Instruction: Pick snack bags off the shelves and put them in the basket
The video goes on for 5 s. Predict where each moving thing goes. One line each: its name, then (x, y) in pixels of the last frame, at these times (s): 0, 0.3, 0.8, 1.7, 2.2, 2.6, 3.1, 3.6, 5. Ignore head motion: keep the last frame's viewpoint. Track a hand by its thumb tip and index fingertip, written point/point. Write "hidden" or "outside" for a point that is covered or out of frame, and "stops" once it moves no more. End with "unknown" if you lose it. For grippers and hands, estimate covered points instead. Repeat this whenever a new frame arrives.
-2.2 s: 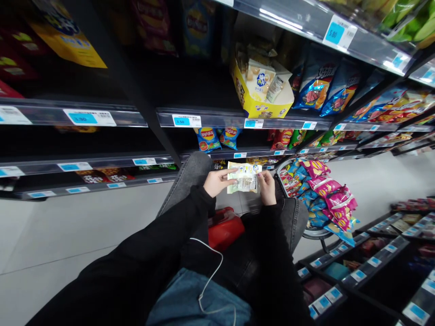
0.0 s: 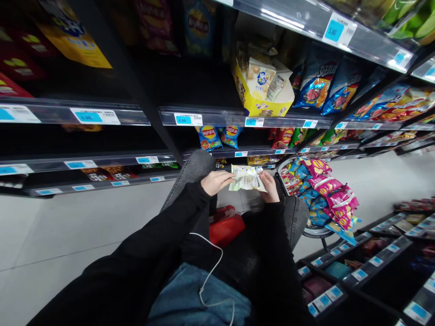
small pale yellow snack packet: (247, 178) (249, 179) (245, 173) (242, 175) (241, 174) (239, 175) (239, 179) (241, 183) (242, 176)
left hand: (235, 180)/(236, 179) (236, 183)/(237, 180) (233, 174)/(233, 167) (229, 168)/(228, 168) (230, 170)/(230, 168) (230, 170)/(227, 171) (229, 176)/(224, 166) (229, 182)/(223, 180) (234, 180)/(233, 175)

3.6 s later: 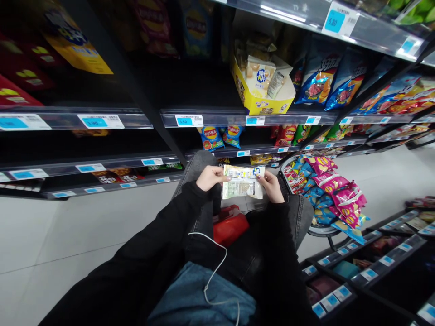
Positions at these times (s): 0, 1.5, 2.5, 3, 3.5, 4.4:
small pale yellow snack packet: (243, 182) (244, 175) (319, 218) (318, 216) stops
left hand: (231, 182)/(225, 180) (236, 180)/(235, 175) (240, 188)/(237, 189) (239, 190)/(236, 191) (234, 192)/(234, 194) (230, 196)/(228, 196)
right hand: (257, 177)/(255, 175) (259, 175)/(259, 175) (321, 219)/(324, 220) unknown

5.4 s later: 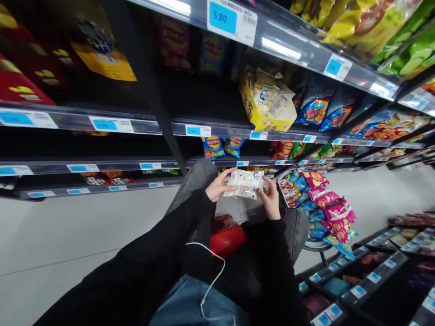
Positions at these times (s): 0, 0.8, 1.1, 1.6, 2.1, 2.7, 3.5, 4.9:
small pale yellow snack packet: (244, 184) (244, 182) (250, 190) (256, 196) (253, 186) (249, 191) (248, 181) (245, 187)
left hand: (236, 189)/(236, 169) (237, 183)/(236, 174) (243, 205)/(241, 203) (245, 215)/(249, 212) (242, 195)/(239, 186) (242, 185)/(236, 186) (242, 189)/(237, 176) (238, 183)/(238, 182)
right hand: (259, 190)/(261, 179) (258, 188)/(261, 176) (267, 185)/(267, 178) (271, 186)/(271, 184) (274, 188)/(270, 184) (267, 185)/(268, 193) (263, 189)/(264, 180) (261, 187)/(260, 191)

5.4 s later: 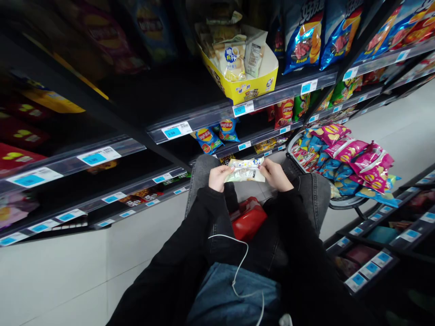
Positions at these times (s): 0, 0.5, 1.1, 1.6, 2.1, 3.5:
left hand: (236, 168)/(234, 171) (236, 170)/(232, 174) (237, 173)/(228, 169) (234, 173)/(236, 171) (232, 169)/(234, 167) (237, 173)/(229, 163)
right hand: (259, 167)/(263, 172) (255, 172)/(258, 173) (255, 171)/(264, 173) (260, 169)/(256, 165) (257, 168)/(253, 168) (261, 166)/(264, 161)

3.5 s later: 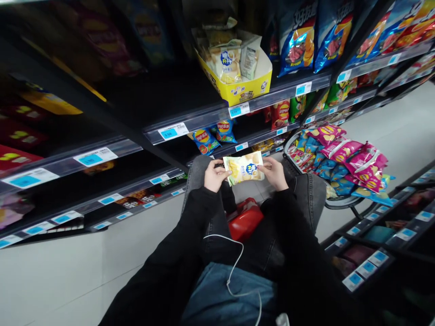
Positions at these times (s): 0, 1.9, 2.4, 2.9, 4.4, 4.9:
small pale yellow snack packet: (227, 63) (227, 63) (224, 64) hidden (237, 168) (239, 170)
left hand: (233, 173)/(226, 163) (239, 192)/(240, 191) (240, 195)/(240, 191) unknown
right hand: (258, 166)/(260, 161) (294, 114)/(294, 120) (219, 63)/(226, 59) unknown

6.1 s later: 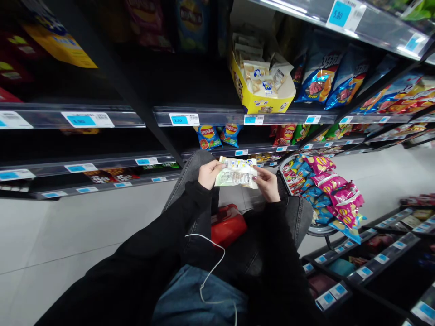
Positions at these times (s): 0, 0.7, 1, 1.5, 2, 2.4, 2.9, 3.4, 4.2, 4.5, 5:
small pale yellow snack packet: (237, 173) (244, 175) (241, 174) (240, 175) (237, 176) (238, 178) (238, 178) (240, 177) (245, 180) (247, 177) (243, 172)
left hand: (225, 165)/(225, 169) (234, 178)/(233, 172) (229, 169)/(229, 171) (228, 167)/(225, 173) (229, 170)/(222, 172) (232, 174)/(228, 171) (231, 171)/(232, 171) (231, 169)/(237, 177) (237, 184)/(230, 191) (232, 177)/(234, 172) (232, 173)/(228, 172)
right hand: (252, 178)/(252, 167) (260, 171)/(263, 176) (259, 172)/(262, 177) (258, 172)/(261, 179) (254, 175)/(260, 179) (248, 175)/(248, 172) (253, 175)/(251, 173) (256, 170)/(248, 173) (261, 179)/(259, 182) (265, 178)/(262, 179) (257, 173)/(260, 174)

